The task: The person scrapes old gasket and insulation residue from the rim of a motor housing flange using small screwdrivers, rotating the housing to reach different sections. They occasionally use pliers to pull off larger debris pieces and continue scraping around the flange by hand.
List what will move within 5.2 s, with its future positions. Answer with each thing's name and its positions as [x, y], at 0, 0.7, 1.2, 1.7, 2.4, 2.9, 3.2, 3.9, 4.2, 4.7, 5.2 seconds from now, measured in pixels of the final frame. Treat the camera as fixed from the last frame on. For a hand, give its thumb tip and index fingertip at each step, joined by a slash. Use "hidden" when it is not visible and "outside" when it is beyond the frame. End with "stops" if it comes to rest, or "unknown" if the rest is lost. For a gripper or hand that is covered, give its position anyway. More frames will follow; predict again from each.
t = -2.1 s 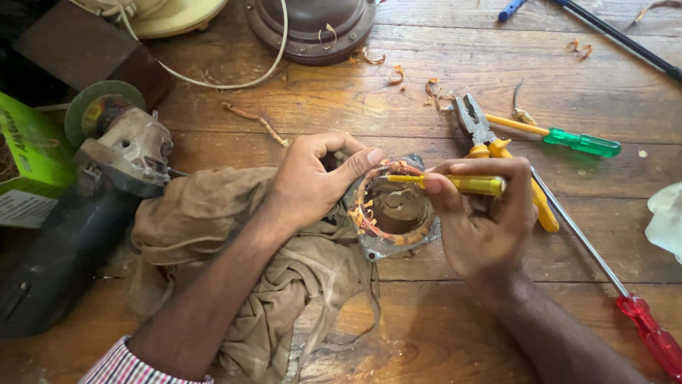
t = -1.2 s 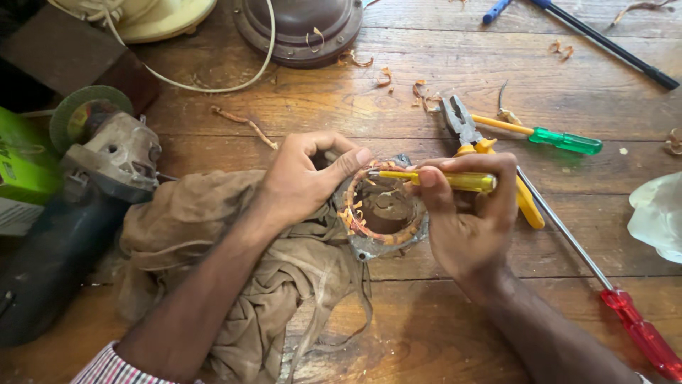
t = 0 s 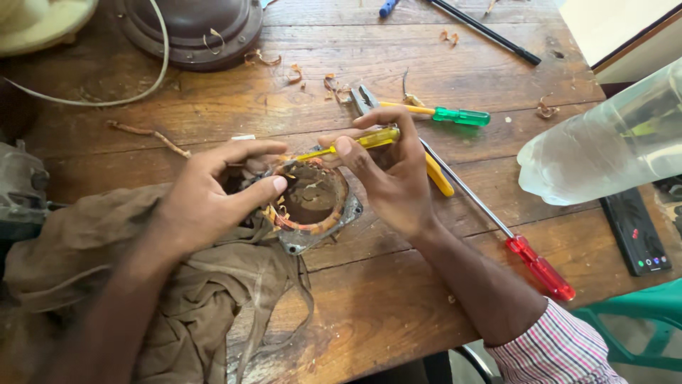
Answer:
motor housing with copper windings: [309, 201] [307, 189] [299, 181] [295, 177] [297, 178] [312, 169] [318, 161] [324, 159] [332, 159] [346, 158] [352, 165]
small yellow screwdriver: [345, 146] [357, 166] [355, 187] [345, 189] [342, 196] [390, 158] [360, 152] stops
yellow-handled pliers: [390, 133] [390, 133] [390, 133] [390, 133] [390, 133] [390, 133] [390, 133] [407, 154] [396, 175] [392, 203] [378, 221]
left hand: [282, 188]/[287, 154] [273, 171]/[273, 141] [268, 212]/[273, 190] [271, 231]/[264, 216] [277, 229]/[272, 220] [294, 221]/[287, 218] [307, 178]/[283, 157] [340, 202]/[294, 121] [345, 206]/[306, 123] [351, 206]/[316, 121] [358, 234]/[333, 120]
right hand: [347, 144]/[362, 125] [352, 164]/[387, 140] [365, 169]/[407, 151] [342, 184]/[382, 160] [347, 193]/[389, 169] [378, 136]/[392, 105] [386, 156]/[417, 138] [411, 176]/[434, 170] [412, 213]/[425, 188] [400, 238]/[419, 215] [391, 238]/[400, 255]

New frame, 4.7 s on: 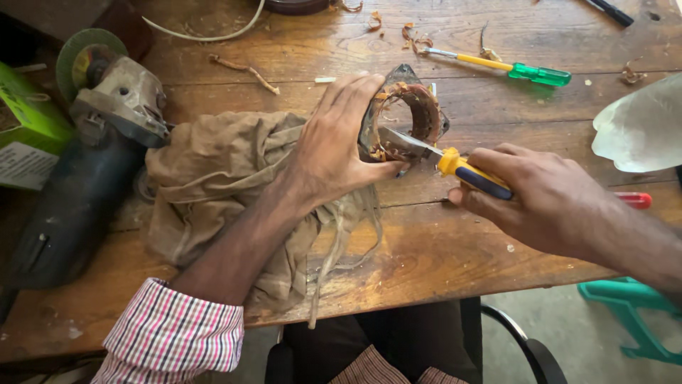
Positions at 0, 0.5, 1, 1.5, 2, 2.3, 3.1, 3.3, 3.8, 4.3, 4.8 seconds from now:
motor housing with copper windings: [405, 117] [410, 124] [394, 131] [401, 134] [414, 132] stops
yellow-handled pliers: [452, 163] [439, 179] [451, 149] [467, 179] [467, 185] [457, 188] [469, 191] [470, 183] [468, 170] [469, 170] [463, 176]
left hand: [404, 167]/[380, 76] [406, 196]/[398, 75] [399, 191]/[363, 94] [408, 200]/[361, 92] [413, 196]/[377, 93] [415, 197]/[379, 94] [416, 200]/[380, 91] [416, 196]/[379, 93] [409, 188]/[371, 93] stops
right hand: [451, 202]/[471, 183] [442, 201]/[448, 220] [467, 179]/[443, 189] [481, 230]/[481, 199] [494, 235]/[494, 192] [487, 231]/[499, 228] [504, 240]/[518, 224] [496, 229]/[497, 193] [520, 205]/[501, 179] [499, 209]/[495, 171] [495, 221]/[508, 216]

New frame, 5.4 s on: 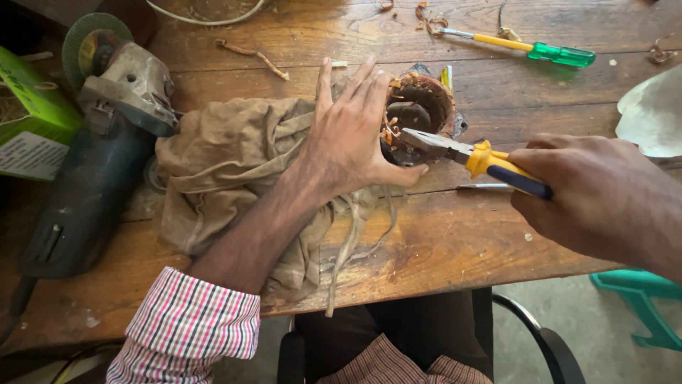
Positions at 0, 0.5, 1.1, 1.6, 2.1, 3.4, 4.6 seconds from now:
motor housing with copper windings: [420, 114] [420, 114] [423, 114] [423, 113] [418, 116] [394, 125] [377, 131]
yellow-handled pliers: [481, 159] [477, 162] [480, 155] [476, 159] [496, 110] [497, 104] [469, 105]
left hand: [418, 175]/[379, 77] [418, 175]/[380, 75] [420, 176]/[381, 76] [421, 177]/[383, 73] [418, 174]/[377, 73] [390, 189]/[362, 69] [401, 186]/[357, 82]
right hand: [515, 198]/[515, 175] [507, 207]/[518, 209] [522, 203]/[528, 198] [512, 208]/[541, 212] [520, 163]/[531, 149] [389, 216]/[393, 200] [465, 138]/[493, 130]

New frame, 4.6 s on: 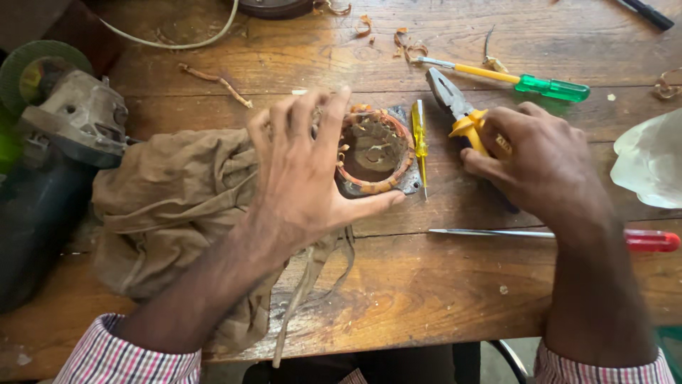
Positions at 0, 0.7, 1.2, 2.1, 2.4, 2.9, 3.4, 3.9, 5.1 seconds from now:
motor housing with copper windings: [373, 150] [375, 116] [372, 119] [380, 113] [382, 110] [387, 113] [392, 113] stops
yellow-handled pliers: [472, 126] [480, 83] [471, 116] [473, 123] [479, 111] [471, 98] [479, 101] [482, 97] [460, 133]
left hand: [396, 208]/[353, 101] [393, 175]/[364, 75] [394, 178]/[359, 76] [396, 172]/[383, 85] [394, 168]/[388, 99] [400, 169]/[395, 103] [407, 170]/[398, 103] [410, 167]/[403, 102] [419, 174]/[385, 77]
right hand: [468, 159]/[497, 151] [480, 120]/[502, 105] [467, 148]/[485, 126] [465, 138]/[494, 144] [465, 137]/[489, 121] [462, 131]/[484, 107] [479, 138]/[513, 141] [486, 135]/[512, 121] [470, 143]/[467, 171]

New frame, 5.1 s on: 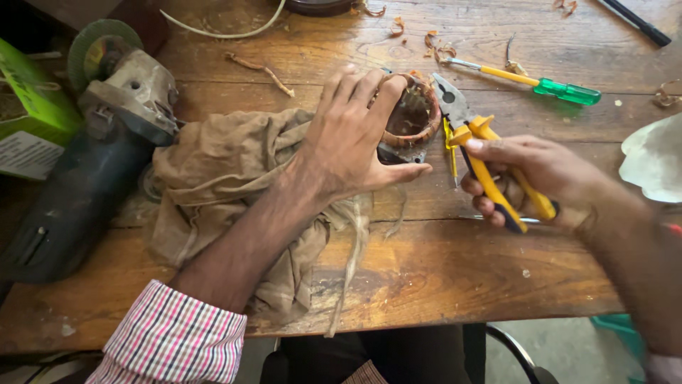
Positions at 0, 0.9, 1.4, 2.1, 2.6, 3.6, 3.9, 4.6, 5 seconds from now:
motor housing with copper windings: [407, 115] [407, 118] [389, 125] [359, 112] [371, 101] [377, 97] [378, 94] [379, 95] [381, 101]
small yellow screwdriver: [451, 147] [451, 147] [451, 147] [479, 106] [484, 133] [443, 144] [444, 142] [447, 140] [479, 129]
yellow-handled pliers: [472, 134] [535, 73] [485, 92] stops
left hand: [428, 174]/[399, 80] [414, 177]/[418, 87] [397, 187]/[396, 114] [371, 162]/[371, 103] [359, 162]/[378, 111] [371, 148]/[364, 128] [376, 146]/[372, 127] [384, 151]/[351, 48] [385, 154]/[346, 47]
right hand: [476, 146]/[472, 173] [515, 111]/[539, 88] [453, 123]/[471, 99] [461, 129]/[475, 91] [455, 144]/[506, 123] [432, 147]/[456, 138] [440, 147]/[464, 138] [452, 144]/[461, 138] [491, 127]/[506, 127]

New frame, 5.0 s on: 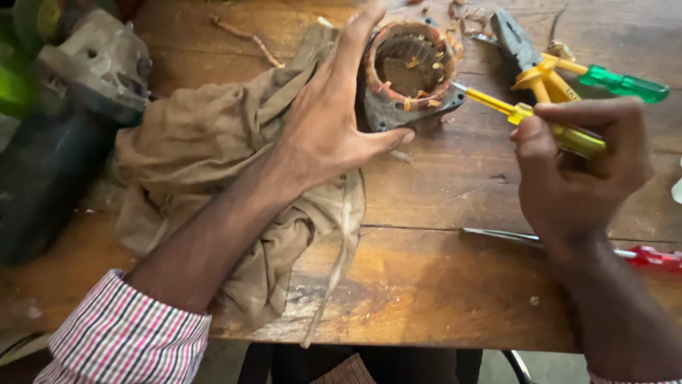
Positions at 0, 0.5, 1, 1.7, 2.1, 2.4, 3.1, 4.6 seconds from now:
motor housing with copper windings: [410, 75] [415, 82] [407, 110] [410, 117] [409, 117] [410, 117] [414, 118] [411, 107]
small yellow screwdriver: [526, 117] [512, 119] [518, 124] [494, 153] [505, 142] [500, 153] [529, 115] [539, 146]
left hand: [410, 136]/[374, 7] [422, 156]/[395, 44] [430, 161]/[389, 123] [432, 156]/[415, 67] [431, 158]/[417, 69] [430, 157]/[415, 66] [432, 156]/[423, 64] [428, 156]/[424, 99]
right hand: [537, 113]/[556, 114] [494, 126]/[526, 123] [502, 126]/[546, 124] [478, 151]/[508, 152] [502, 136]/[513, 127] [491, 154]/[499, 138] [508, 105]/[505, 96] [504, 138]/[537, 126]

